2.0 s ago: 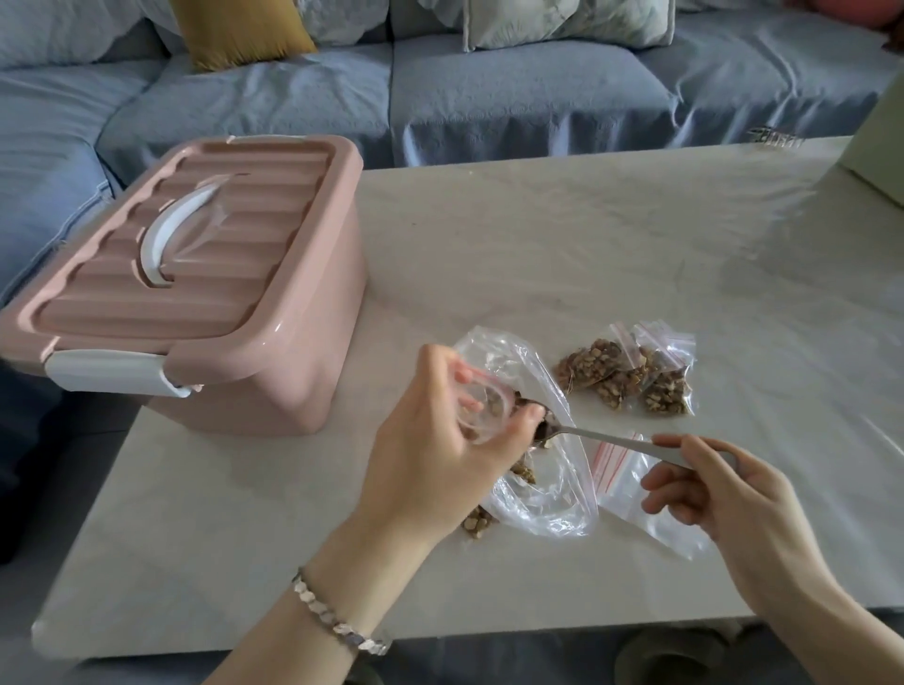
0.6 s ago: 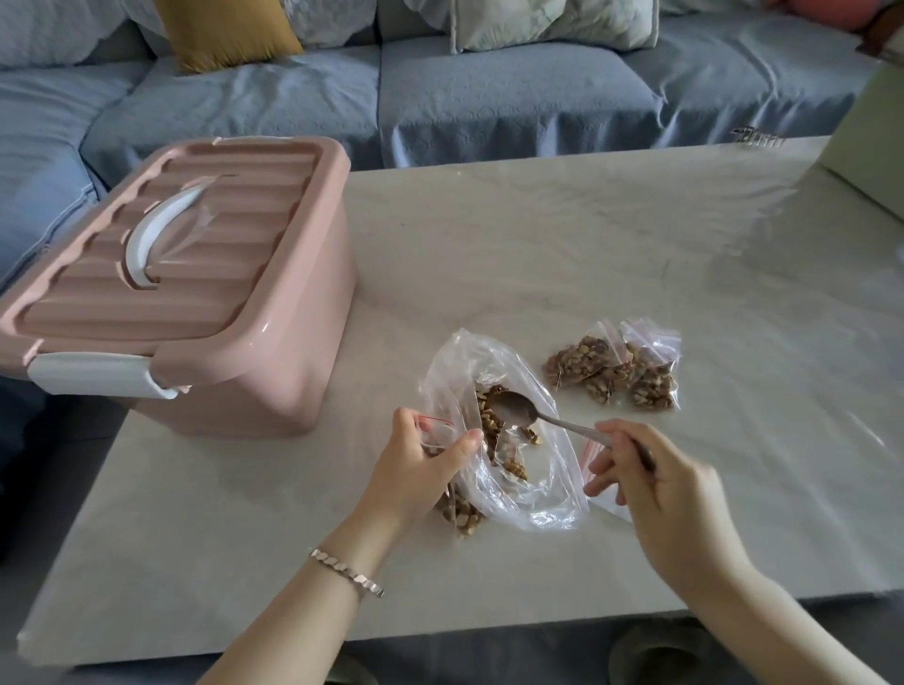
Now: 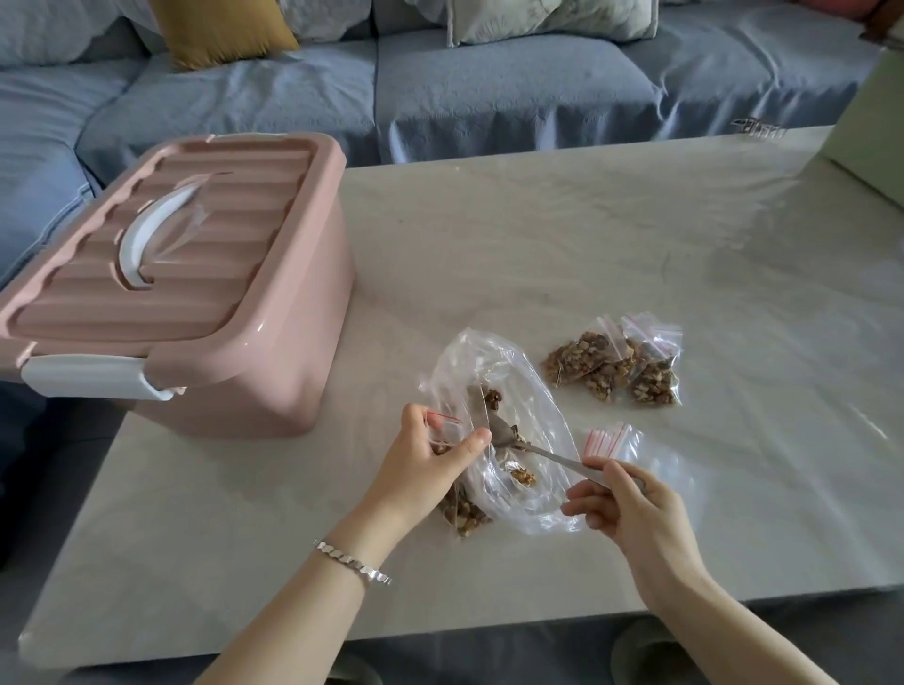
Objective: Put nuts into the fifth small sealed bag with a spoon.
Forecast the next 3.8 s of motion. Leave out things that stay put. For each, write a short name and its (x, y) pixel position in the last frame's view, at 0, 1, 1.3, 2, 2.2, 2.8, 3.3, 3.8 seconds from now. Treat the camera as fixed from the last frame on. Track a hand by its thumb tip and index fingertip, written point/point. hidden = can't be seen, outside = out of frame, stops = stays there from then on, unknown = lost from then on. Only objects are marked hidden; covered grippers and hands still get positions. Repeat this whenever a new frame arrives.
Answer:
metal spoon: (558, 459) (610, 364) (602, 359) (604, 439) (593, 451) (579, 463) (626, 371) (590, 395)
small zip bag: (446, 435) (475, 416) (459, 411) (432, 443) (448, 446) (449, 447) (453, 417) (458, 425)
left hand: (486, 427)/(451, 420) (533, 411)/(472, 390) (520, 407)/(467, 395) (485, 442)/(431, 427) (492, 440)/(444, 433) (484, 441)/(444, 433) (498, 418)/(444, 392) (518, 414)/(466, 406)
right hand: (607, 465)/(581, 466) (683, 308)/(648, 348) (663, 335)/(608, 362) (679, 438)/(622, 442) (647, 476)/(609, 458) (657, 484)/(625, 485) (744, 340)/(701, 361) (659, 398)/(602, 404)

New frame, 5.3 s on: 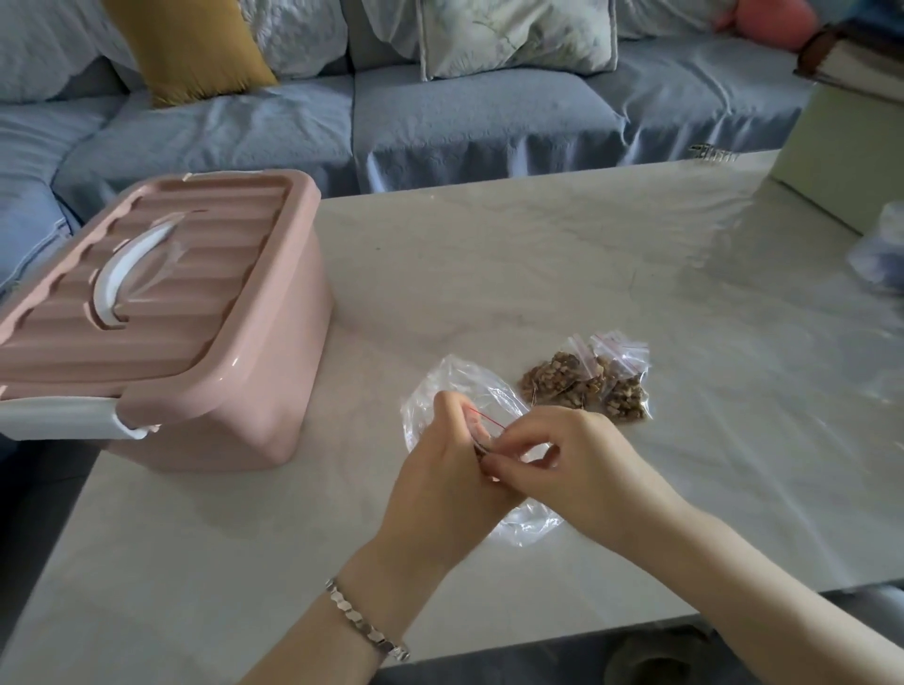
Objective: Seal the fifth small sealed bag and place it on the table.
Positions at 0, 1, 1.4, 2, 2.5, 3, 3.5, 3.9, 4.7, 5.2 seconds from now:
small zip bag: (483, 438) (570, 391) stops
small zip bag: hidden hidden (631, 486) (527, 413) (497, 455) (508, 467) (499, 456) (486, 458) (467, 458) (470, 472)
left hand: (557, 465)/(483, 431) (471, 462)/(422, 404) (460, 464)/(419, 406) (511, 414)/(517, 417) (477, 448)/(495, 466) (511, 442)/(482, 477) (483, 424)/(491, 463) (466, 462)/(455, 503) (481, 484)/(460, 452) (488, 493)/(462, 428)
right hand: (477, 456)/(473, 460) (628, 378)/(633, 369) (636, 470)/(643, 457) (557, 439)/(551, 429) (499, 459)/(493, 439) (484, 457)/(500, 444) (484, 459)/(487, 437) (503, 454)/(507, 441) (460, 468)/(442, 480) (452, 494)/(424, 443)

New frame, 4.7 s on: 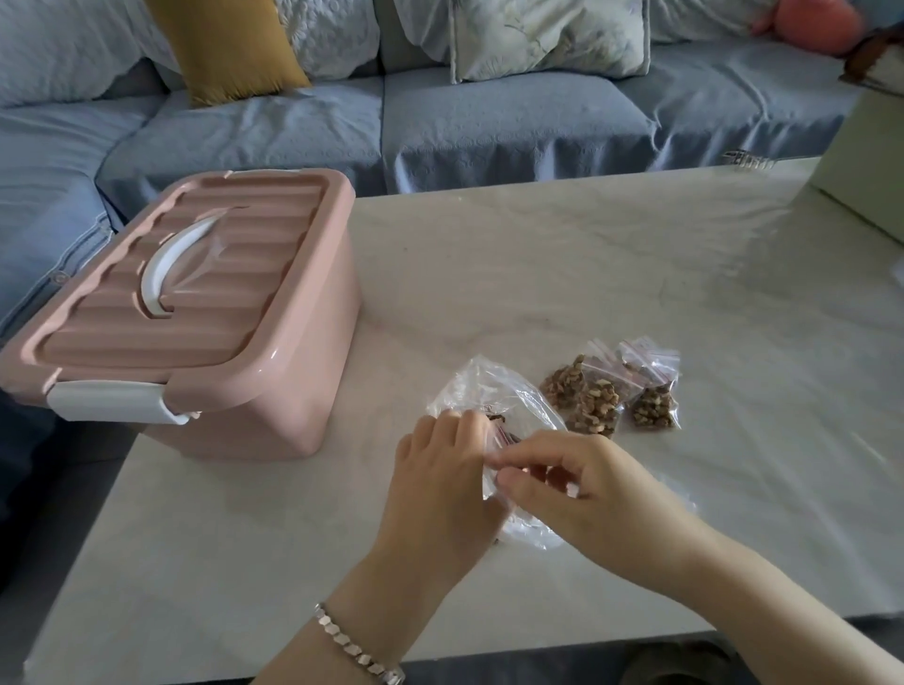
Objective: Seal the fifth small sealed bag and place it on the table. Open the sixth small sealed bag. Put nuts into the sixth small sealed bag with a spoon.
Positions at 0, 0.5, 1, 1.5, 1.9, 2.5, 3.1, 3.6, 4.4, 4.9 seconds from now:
metal spoon: hidden hidden (558, 474) (562, 469) (594, 463) (575, 454) (536, 464) (547, 464) (598, 423) (536, 430)
small zip bag: (497, 459) (501, 472) (446, 504) (460, 519) (446, 499) (385, 487) (427, 452) (416, 443) (479, 458) (472, 467)
large clear plastic bag of nuts: (494, 407) (494, 407) (494, 407) (494, 407) (512, 461) (477, 451) (486, 475) stops
left hand: (509, 486)/(488, 453) (516, 495)/(492, 429) (475, 492)/(436, 484) (481, 524)/(451, 505) (475, 504)/(450, 502) (401, 499)/(389, 490) (457, 455)/(434, 452) (444, 443)/(420, 438) (514, 467)/(486, 447) (517, 466)/(479, 448)
right hand: (493, 468)/(474, 479) (484, 494)/(461, 441) (595, 481)/(599, 454) (606, 502)/(616, 506) (637, 466)/(629, 489) (607, 453)/(589, 460) (564, 480)/(542, 466) (589, 468)/(570, 471) (650, 393)/(630, 414) (552, 408)/(552, 451)

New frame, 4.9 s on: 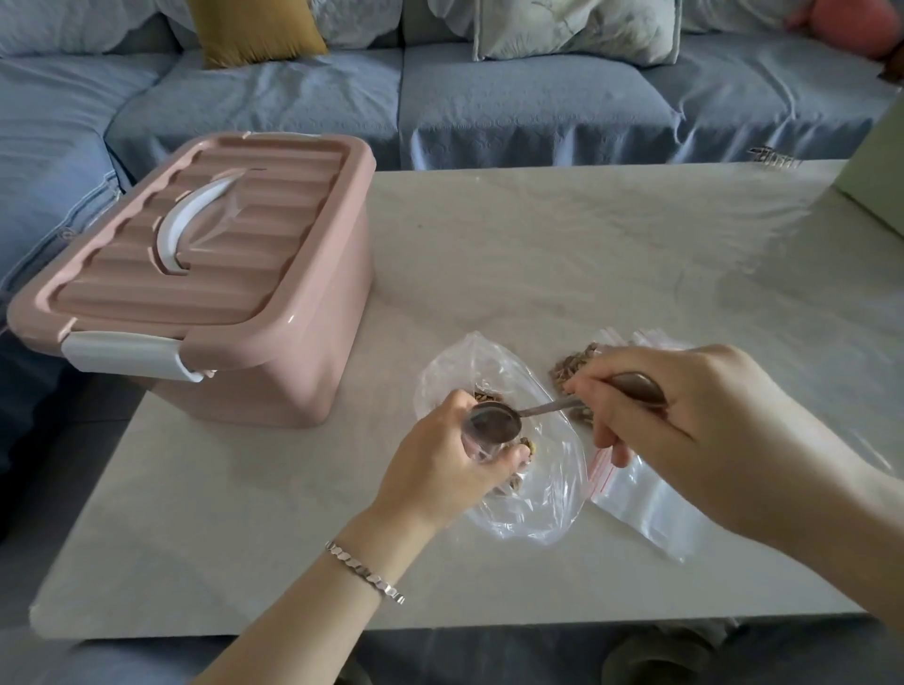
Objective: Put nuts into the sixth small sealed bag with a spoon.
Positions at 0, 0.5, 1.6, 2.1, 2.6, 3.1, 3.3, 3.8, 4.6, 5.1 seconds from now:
metal spoon: (558, 405) (576, 417) (576, 438) (629, 381) (590, 362) (586, 450) (586, 468) (560, 487) (557, 482) (622, 442)
small zip bag: (483, 443) (440, 439) (435, 423) (498, 429) (483, 429) (460, 463) (461, 466) (458, 462) (454, 458) (450, 429)
left hand: (529, 445)/(492, 425) (482, 433)/(444, 437) (470, 418)/(435, 400) (548, 433)/(500, 410) (533, 425)/(481, 411) (499, 458)/(453, 452) (504, 464)/(457, 456) (500, 457)/(467, 461) (492, 452)/(461, 459) (489, 428)/(446, 409)
right hand: (580, 382)/(575, 426) (611, 422)/(590, 416) (633, 443)/(611, 445) (699, 344)/(677, 370) (616, 313)/(612, 369) (627, 461)/(604, 457) (626, 485)/(606, 479) (603, 492)/(577, 494) (584, 481)/(562, 479) (677, 423)/(645, 442)

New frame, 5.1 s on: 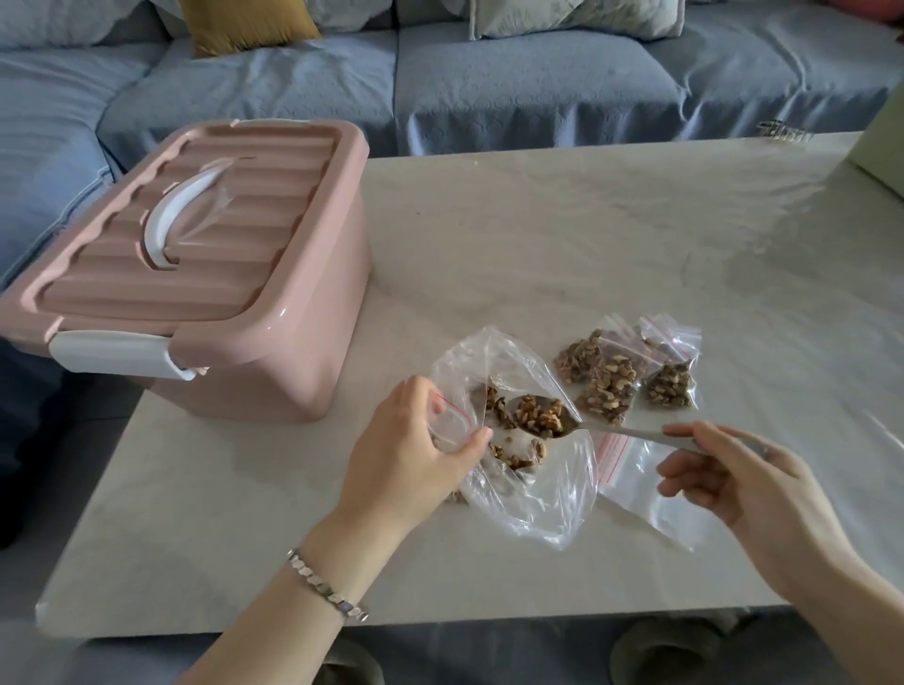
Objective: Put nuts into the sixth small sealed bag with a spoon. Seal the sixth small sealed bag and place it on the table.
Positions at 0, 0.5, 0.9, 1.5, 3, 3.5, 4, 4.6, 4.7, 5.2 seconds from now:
metal spoon: (629, 432) (628, 362) (663, 354) (577, 472) (581, 448) (577, 461) stops
small zip bag: (451, 422) (512, 414) (480, 420) (470, 464) (452, 412) (521, 412) (612, 410) (678, 395) stops
left hand: (490, 421)/(446, 402) (562, 412)/(515, 401) (523, 414)/(479, 403) (503, 461)/(462, 456) (502, 405)/(458, 395) (576, 419)/(509, 404) (569, 442)/(517, 363) (490, 448)/(467, 387) (491, 447)/(476, 395) (453, 438)/(449, 396)
right hand: (686, 412)/(652, 432) (678, 309)/(657, 353) (735, 311)/(678, 350) (610, 459)/(588, 472) (628, 425)/(607, 440) (572, 431)/(569, 402) (637, 418)/(632, 409) (706, 373)/(699, 355) (721, 383)/(721, 353) (674, 471)/(681, 454)

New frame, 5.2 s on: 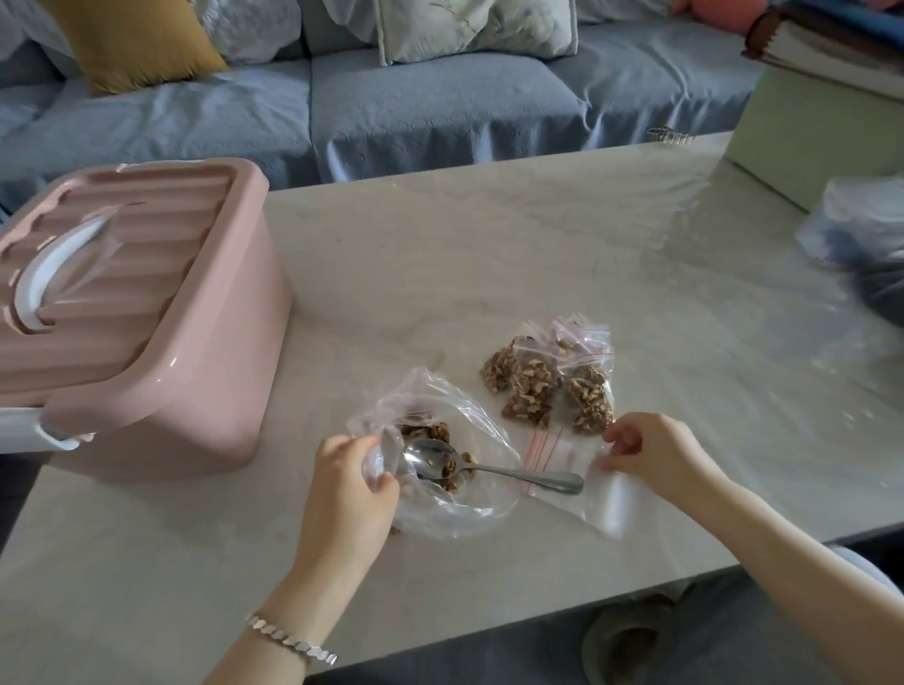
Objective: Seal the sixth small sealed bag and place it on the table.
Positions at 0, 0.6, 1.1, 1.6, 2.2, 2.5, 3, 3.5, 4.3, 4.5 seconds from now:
small zip bag: (586, 473) (543, 393) (434, 469) (405, 418) (412, 454) (414, 451) (420, 448) (415, 461) (425, 469) (415, 481)
left hand: (380, 464)/(374, 422) (448, 435)/(417, 389) (423, 450)/(434, 467) (401, 418)/(375, 421) (411, 437)/(424, 462) (421, 444)/(432, 470) (410, 456)/(406, 487) (484, 496)/(443, 379) (476, 496)/(426, 432) (452, 488)/(419, 448)
right hand: (599, 462)/(603, 445) (576, 405)/(589, 380) (423, 452)/(406, 417) (429, 442)/(433, 430) (395, 470)/(395, 451) (414, 457)/(392, 458) (442, 440)/(435, 454) (427, 454)/(388, 456) (436, 515)/(364, 463) (434, 525)/(369, 505)

